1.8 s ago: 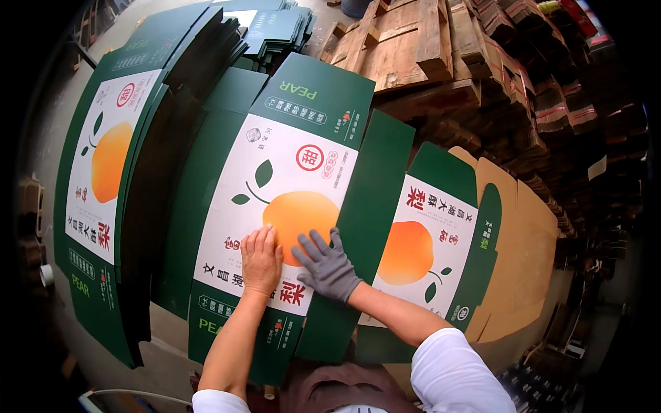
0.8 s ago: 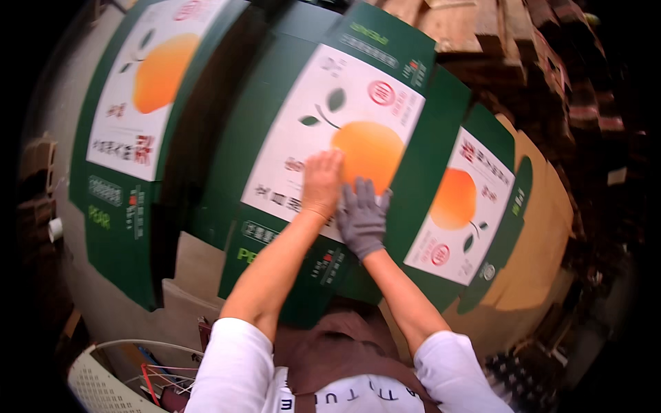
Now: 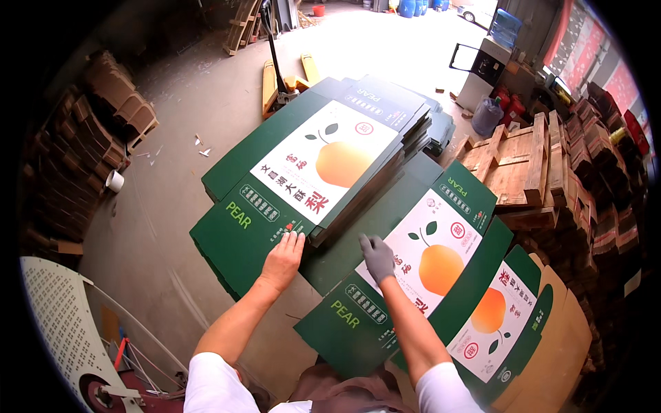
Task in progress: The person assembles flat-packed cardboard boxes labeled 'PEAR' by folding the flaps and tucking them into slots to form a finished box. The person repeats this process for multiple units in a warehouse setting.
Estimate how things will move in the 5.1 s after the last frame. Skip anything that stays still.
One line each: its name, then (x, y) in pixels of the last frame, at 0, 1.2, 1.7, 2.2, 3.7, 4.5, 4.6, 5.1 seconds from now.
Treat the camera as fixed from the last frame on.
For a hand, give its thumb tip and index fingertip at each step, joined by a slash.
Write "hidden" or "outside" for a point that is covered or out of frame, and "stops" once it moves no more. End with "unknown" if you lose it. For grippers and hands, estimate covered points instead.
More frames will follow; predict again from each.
green PEAR box sheet: (322, 160) (426, 265) (411, 276) stops
green and brown box sheet with rounded flaps: (547, 336) (547, 336) (547, 336) (548, 345) (497, 342) (492, 330) stops
left hand: (295, 252)/(300, 235) (395, 347)/(403, 330) (463, 376)/(475, 364) (456, 360)/(470, 344) (410, 361)/(410, 361) (410, 357)/(415, 346) (410, 358)/(415, 345) (406, 358)/(416, 341)
right hand: (360, 238)/(367, 243) (436, 317)/(437, 323) (511, 398)/(511, 400) (520, 403)/(514, 409) (520, 273)/(523, 274) (523, 250)/(528, 244) stops

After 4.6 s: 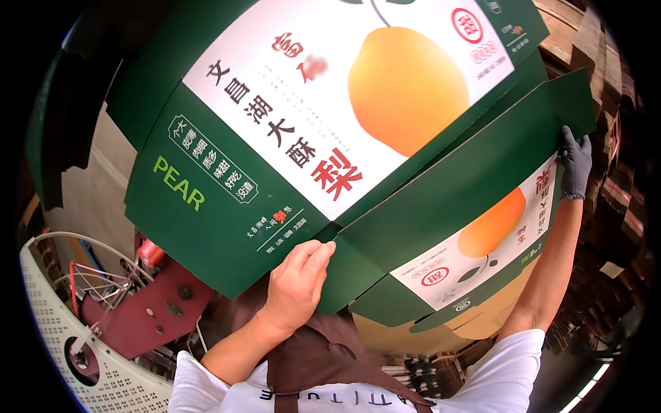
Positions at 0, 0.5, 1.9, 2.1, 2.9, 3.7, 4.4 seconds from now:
green and brown box sheet with rounded flaps: (482, 237) (480, 231) (478, 227) (485, 222) (482, 218) (459, 226) (481, 216)
right hand: (567, 127)/(572, 122) (563, 122)/(565, 117) (554, 121)/(561, 118) (550, 122)/(562, 118) (537, 119)/(552, 117) (535, 117)/(550, 116) (507, 103)/(527, 85)

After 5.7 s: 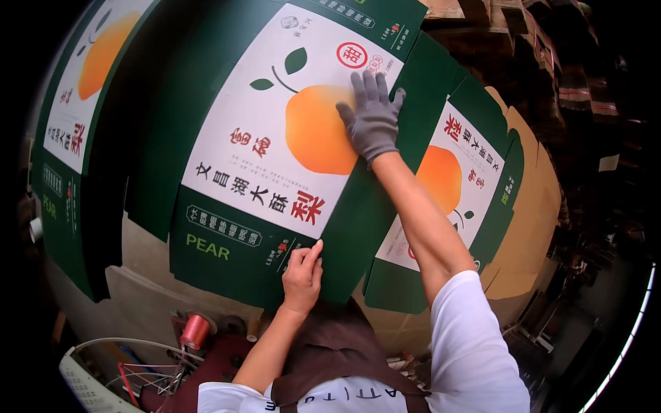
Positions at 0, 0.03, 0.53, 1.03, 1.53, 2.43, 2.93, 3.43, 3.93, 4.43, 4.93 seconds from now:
green PEAR box sheet: (91, 72) (91, 72) (91, 72) (87, 78) (267, 149) (292, 107) stops
green and brown box sheet with rounded flaps: (524, 206) (524, 206) (524, 206) (524, 206) (524, 206) (524, 206) (507, 201) (580, 269) (601, 296) (471, 219) (459, 208)
left hand: (318, 262)/(321, 243) (320, 261)/(323, 242) (151, 233)/(115, 206) (110, 260)/(97, 235) (259, 343)/(255, 329) (313, 279)/(320, 256) (361, 262)/(367, 233) (317, 239)/(308, 213) (379, 256)/(371, 238) (348, 258)/(350, 257) (350, 317)/(346, 309)
right hand: (340, 103)/(357, 74) (336, 114)/(353, 83) (300, 205)/(316, 168) (287, 191)/(312, 157) (345, 196)/(341, 180) (468, 248)/(470, 246) (491, 273)/(488, 278) (578, 342)/(577, 343) unknown

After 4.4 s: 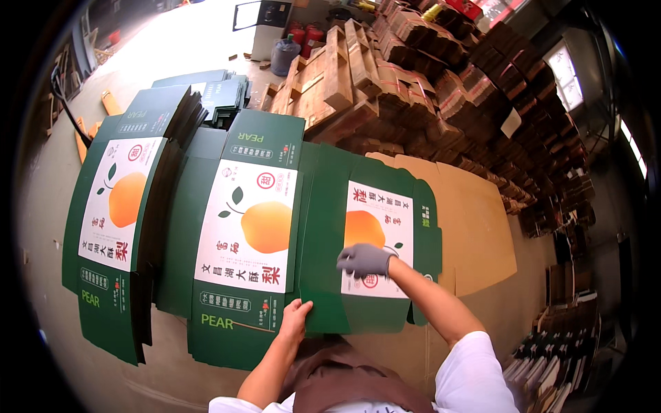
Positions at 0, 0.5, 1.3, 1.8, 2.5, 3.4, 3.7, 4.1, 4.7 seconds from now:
left hand: (311, 302)/(313, 302) (323, 335)/(320, 333) (297, 326)/(290, 321) (302, 321)/(293, 302) stops
right hand: (340, 266)/(343, 268) (341, 168)/(349, 160) (349, 164)/(354, 161) (354, 155)/(358, 151) (351, 154)/(354, 152) (345, 164)/(351, 153) (341, 164)/(348, 155) stops

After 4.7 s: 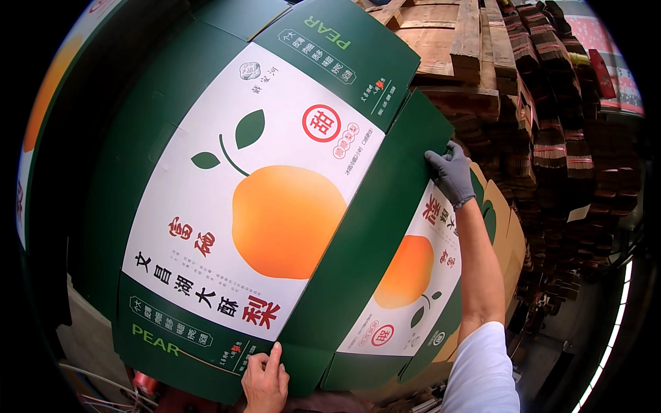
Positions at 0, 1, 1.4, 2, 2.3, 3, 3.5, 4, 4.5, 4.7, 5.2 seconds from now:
right hand: (428, 155)/(441, 142) (427, 153)/(441, 141) (427, 150)/(440, 141) (385, 176)/(398, 146) (375, 173)/(385, 145) (327, 153)/(338, 115) (339, 128)/(361, 101) (234, 299)/(240, 264) (223, 305)/(233, 260) (217, 301)/(237, 257) (269, 411)/(279, 394)

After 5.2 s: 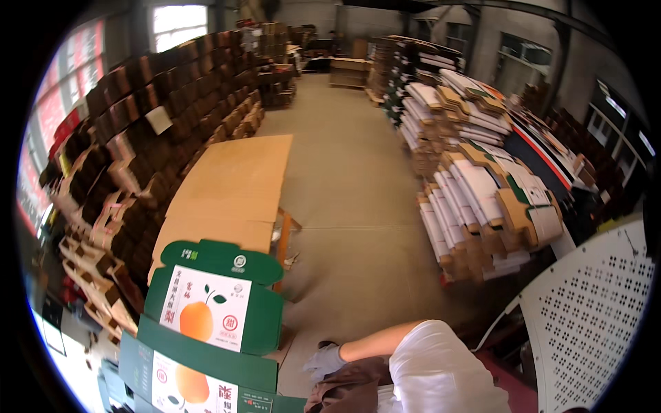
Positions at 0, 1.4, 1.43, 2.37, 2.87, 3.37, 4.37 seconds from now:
green PEAR box sheet: hidden hidden hidden hidden hidden outside (196, 405)
left hand: outside (226, 373)/(215, 372) (226, 373)/(215, 372) (217, 374)/(214, 377) (217, 394)/(218, 399) (254, 403)/(250, 404) (243, 374)/(238, 375)
right hand: (315, 378)/(305, 370) (346, 345)/(349, 341) (345, 346)/(348, 342) (437, 255)/(445, 252) (463, 262)/(463, 258) (327, 263)/(327, 266) (218, 363)/(215, 360)

